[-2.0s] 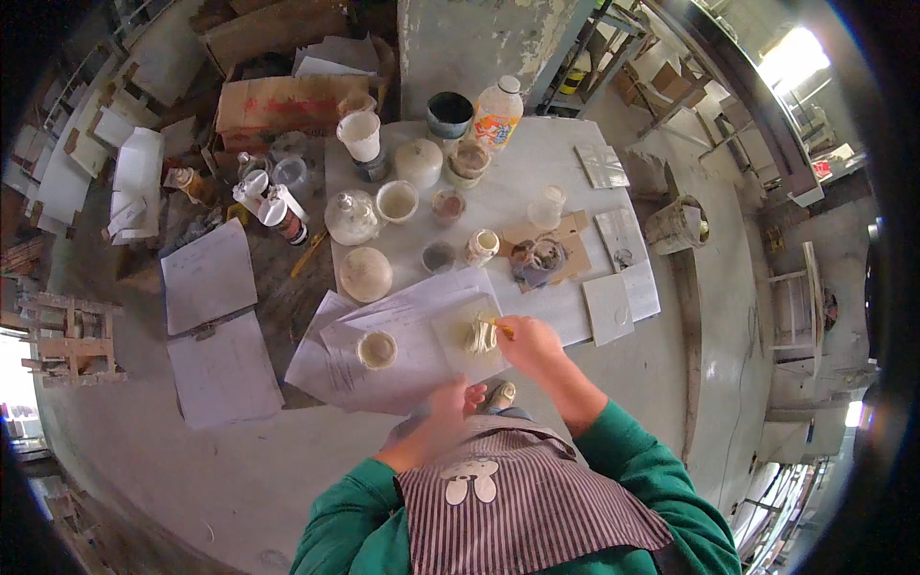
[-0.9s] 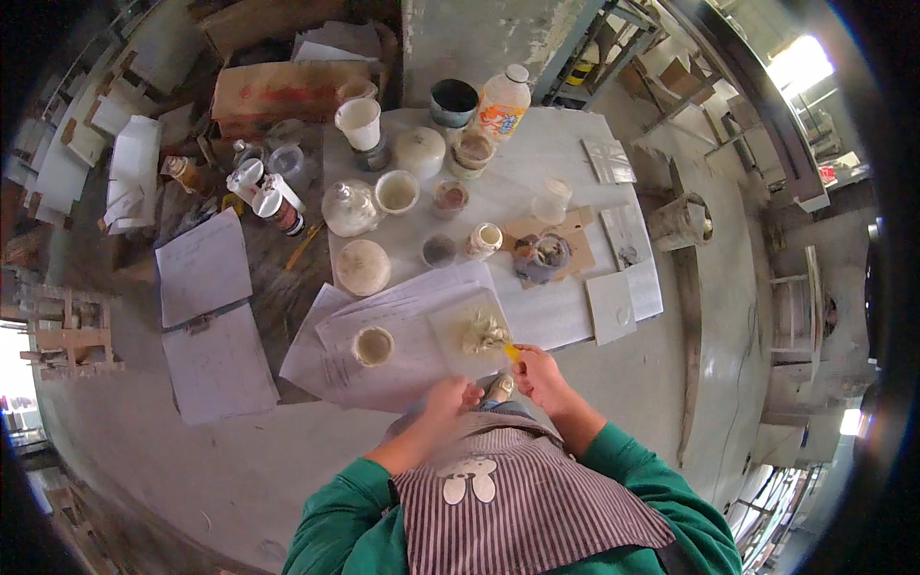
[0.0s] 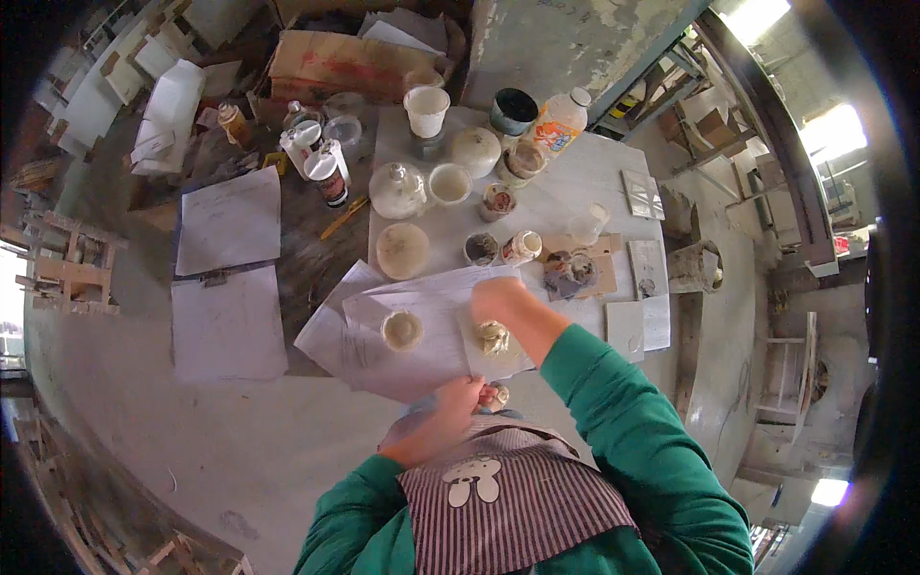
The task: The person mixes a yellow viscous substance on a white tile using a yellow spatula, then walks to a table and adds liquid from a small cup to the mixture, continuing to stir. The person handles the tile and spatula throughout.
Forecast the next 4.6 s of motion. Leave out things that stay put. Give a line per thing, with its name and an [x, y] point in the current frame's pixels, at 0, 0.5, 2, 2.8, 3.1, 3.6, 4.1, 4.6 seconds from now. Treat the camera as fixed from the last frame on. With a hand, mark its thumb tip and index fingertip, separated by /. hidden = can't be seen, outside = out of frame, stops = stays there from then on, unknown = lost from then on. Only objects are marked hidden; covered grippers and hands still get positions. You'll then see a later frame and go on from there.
yellow plastic spatula: [513, 331] [502, 343] [498, 348] [514, 346] [510, 349] [509, 356] [527, 369] [526, 336]
right hand: [485, 319]/[489, 314] [516, 357]/[508, 350] [506, 360]/[508, 359] [521, 347]/[514, 341] [516, 355]/[513, 351] [507, 365]/[507, 358] [535, 369]/[528, 360] [531, 335]/[521, 333]

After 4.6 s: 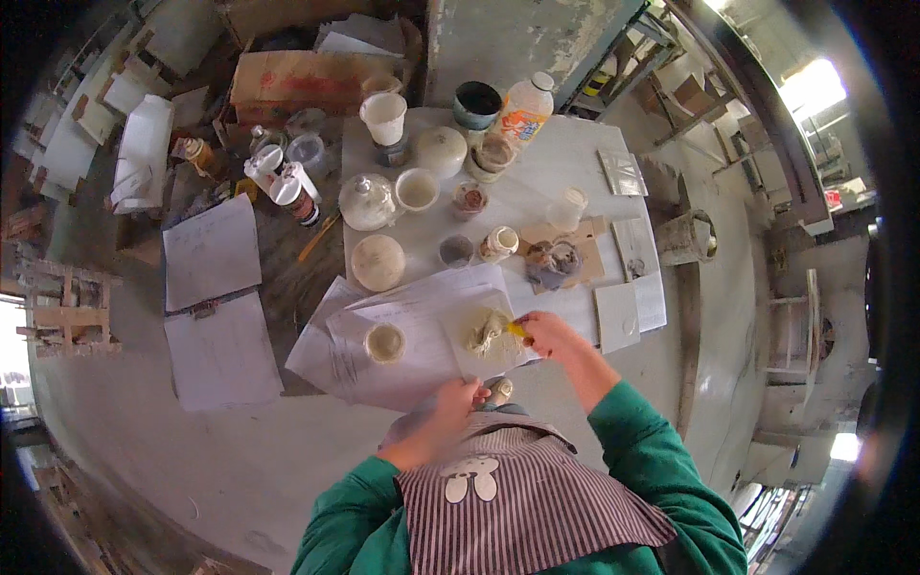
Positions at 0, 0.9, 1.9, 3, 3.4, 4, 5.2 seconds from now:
white square tile with yellow paste: [483, 335] [486, 332] [479, 331] [480, 336] [476, 333] [530, 353] [551, 418]
yellow plastic spatula: [516, 331] hidden [495, 350] [510, 332] [505, 342] [574, 388] [607, 429]
left hand: [478, 379]/[483, 388] [483, 377]/[490, 382] [478, 378]/[483, 387] [478, 380]/[481, 388] [477, 382]/[483, 378] [509, 413]/[511, 391] [552, 492]/[542, 467]
right hand: [520, 330]/[511, 328] [498, 372]/[493, 364] [501, 354]/[504, 356] [515, 333]/[507, 326] [509, 351]/[503, 338] [590, 404]/[580, 387] [620, 422]/[605, 431]

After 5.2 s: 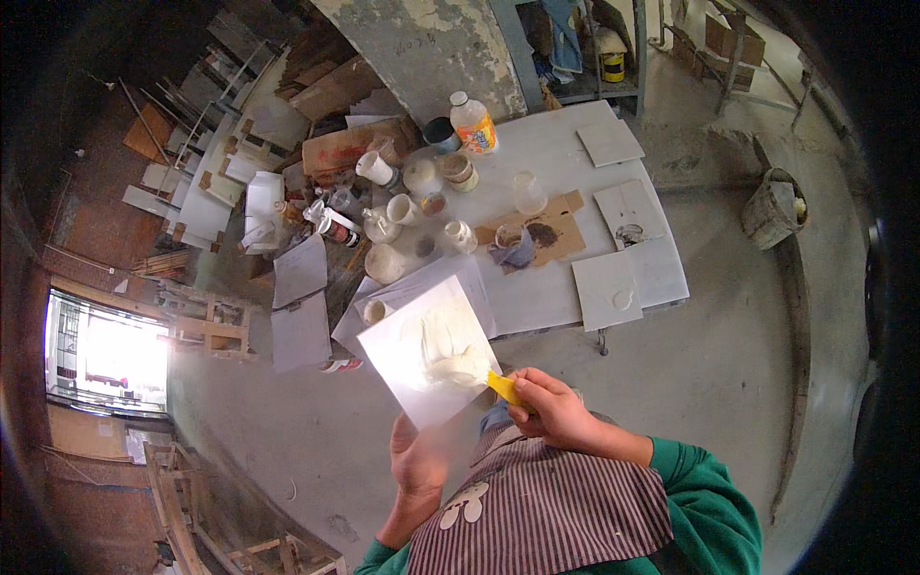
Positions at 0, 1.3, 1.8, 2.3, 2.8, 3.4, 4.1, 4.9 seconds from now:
white square tile with yellow paste: [430, 355] [450, 363] [474, 355] [436, 337] [445, 349] [433, 351] [399, 341] [410, 375]
yellow plastic spatula: [502, 385] [492, 331] [460, 348] [431, 353] [420, 340] [430, 369] [460, 354] [430, 333]
left hand: [432, 431]/[418, 399] [428, 412]/[440, 388] [450, 375]/[458, 357] [421, 381]/[430, 361] [428, 390]/[440, 369] [429, 392]/[436, 372] [409, 393]/[417, 377] [391, 429]/[396, 414]
right hand: [519, 380]/[504, 389] [492, 319]/[489, 327] [458, 346]/[465, 345] [440, 353]/[437, 344] [441, 353]/[441, 347] [436, 365]/[438, 356] [469, 353]/[461, 353] [453, 343]/[429, 329]

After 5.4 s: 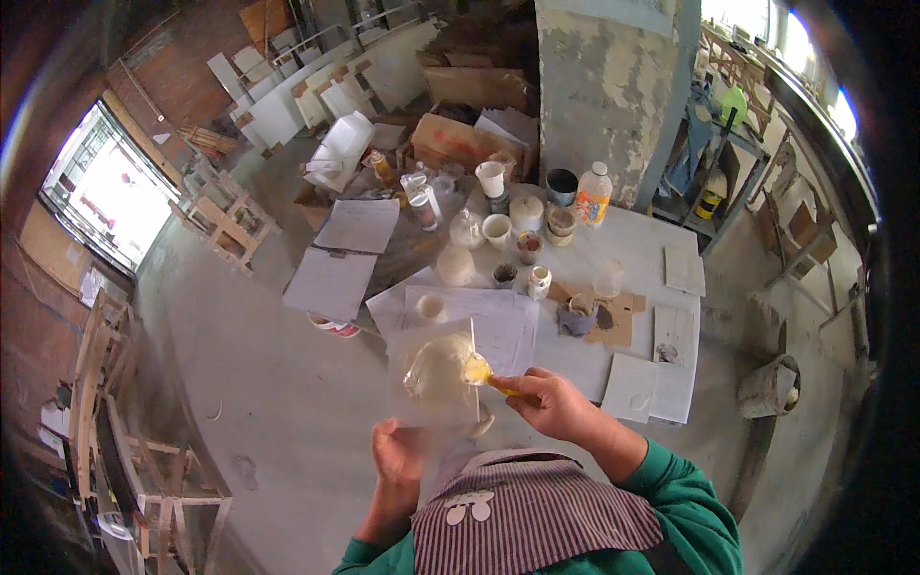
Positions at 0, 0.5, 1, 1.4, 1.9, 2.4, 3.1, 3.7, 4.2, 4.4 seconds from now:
white square tile with yellow paste: [434, 374] [436, 370] [459, 380] [471, 377] [477, 346] [470, 360] [484, 372] [502, 401] [523, 407] [526, 410]
yellow plastic spatula: [494, 381] [512, 396] [530, 374] [537, 412] [565, 417] [563, 404] [550, 413] [570, 403] [551, 394] [534, 398]
left hand: [389, 419]/[401, 403] [398, 417]/[410, 395] [405, 419]/[417, 414] [412, 412]/[424, 410] [428, 400]/[448, 384] [430, 417]/[443, 388] [458, 441]/[459, 400] [448, 452]/[463, 420] [479, 430]/[492, 410] [488, 426]/[499, 407]
right hand: [513, 404]/[495, 382] [532, 420]/[517, 399] [547, 371]/[536, 384] [549, 412]/[544, 425] [579, 421]/[572, 440] [581, 407]/[573, 425] [559, 420]/[552, 429] [586, 410]/[579, 405] [567, 390]/[557, 386] [547, 391]/[545, 387]

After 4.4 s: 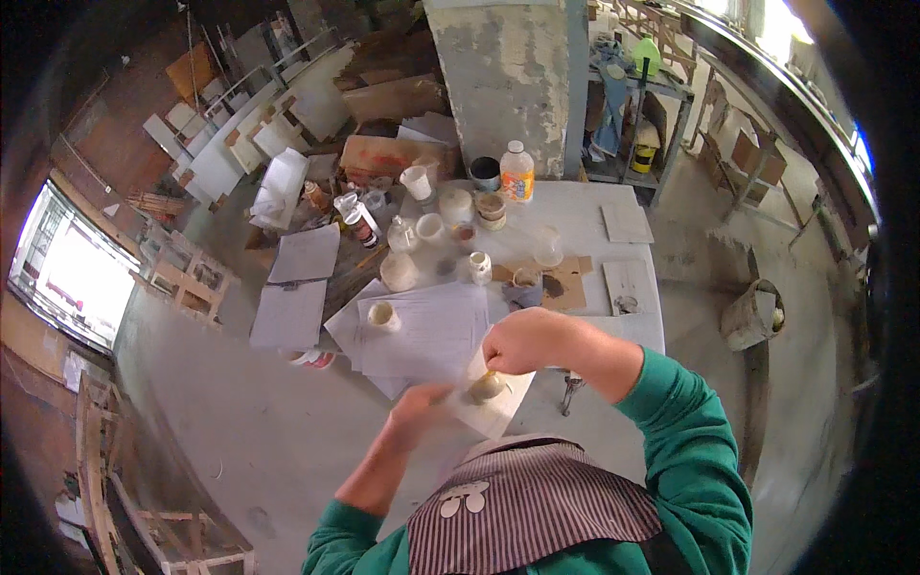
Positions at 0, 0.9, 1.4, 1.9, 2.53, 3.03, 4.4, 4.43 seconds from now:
white square tile with yellow paste: [490, 390] [464, 372] [457, 381] [460, 379] [471, 398] [455, 386] [443, 389] [444, 389]
yellow plastic spatula: [490, 374] [482, 352] [489, 374] [509, 405] [484, 397] [486, 387] [621, 384] [623, 387]
left hand: [455, 412]/[464, 393] [438, 416]/[446, 393] [434, 426]/[441, 402] [448, 436]/[450, 410] [438, 441]/[443, 422] [431, 434]/[439, 412] [414, 427]/[418, 408] [416, 428]/[420, 409]
right hand: [500, 364]/[500, 362] [492, 369]/[482, 361] [497, 390]/[492, 379] [518, 405]/[512, 403] [495, 404]/[483, 391] [503, 408]/[496, 396] [625, 386]/[619, 390] [627, 390]/[621, 394]

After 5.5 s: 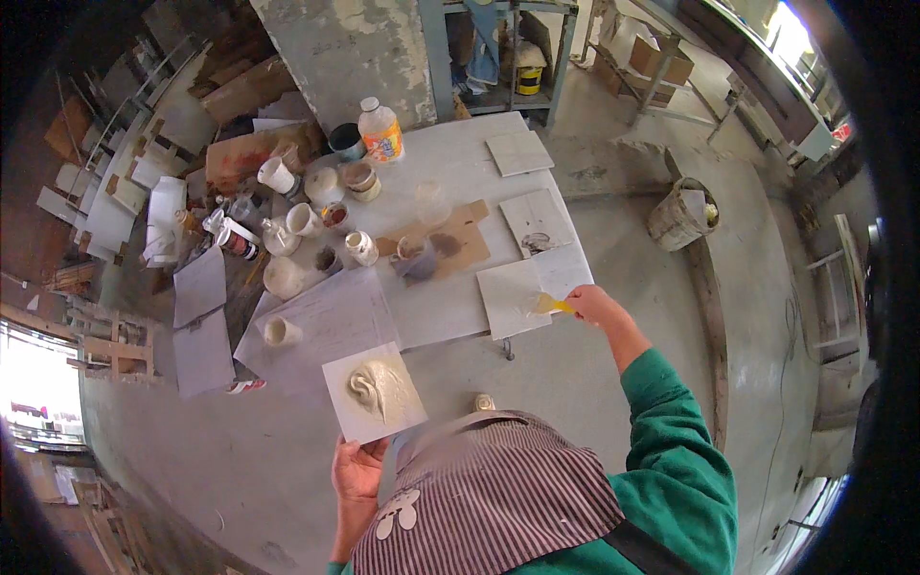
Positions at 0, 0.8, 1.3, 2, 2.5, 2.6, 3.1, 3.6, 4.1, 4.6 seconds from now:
white square tile with yellow paste: [374, 394] [375, 392] [376, 370] [372, 384] [366, 378] [369, 380] [403, 400] [384, 373] [366, 370] [382, 365]
yellow plastic spatula: [559, 306] [522, 306] [408, 398] [404, 398] [434, 394] [437, 388] [434, 363] [378, 383] [395, 365] [409, 381]
left hand: [354, 444]/[353, 420] [357, 444]/[357, 422] [379, 430]/[376, 401] [375, 439]/[372, 410] [389, 440]/[381, 408] [388, 444]/[381, 411] [376, 450]/[381, 421] [360, 422]/[369, 397] [345, 416]/[352, 392] [368, 407]/[369, 388]
right hand: [569, 303]/[570, 312] [529, 306]/[521, 309] [424, 405]/[406, 383] [425, 410]/[416, 400] [449, 391]/[432, 392] [450, 385]/[432, 385] [437, 353]/[434, 362] [395, 387]/[387, 380] [419, 384]/[402, 364] [423, 409]/[428, 398]

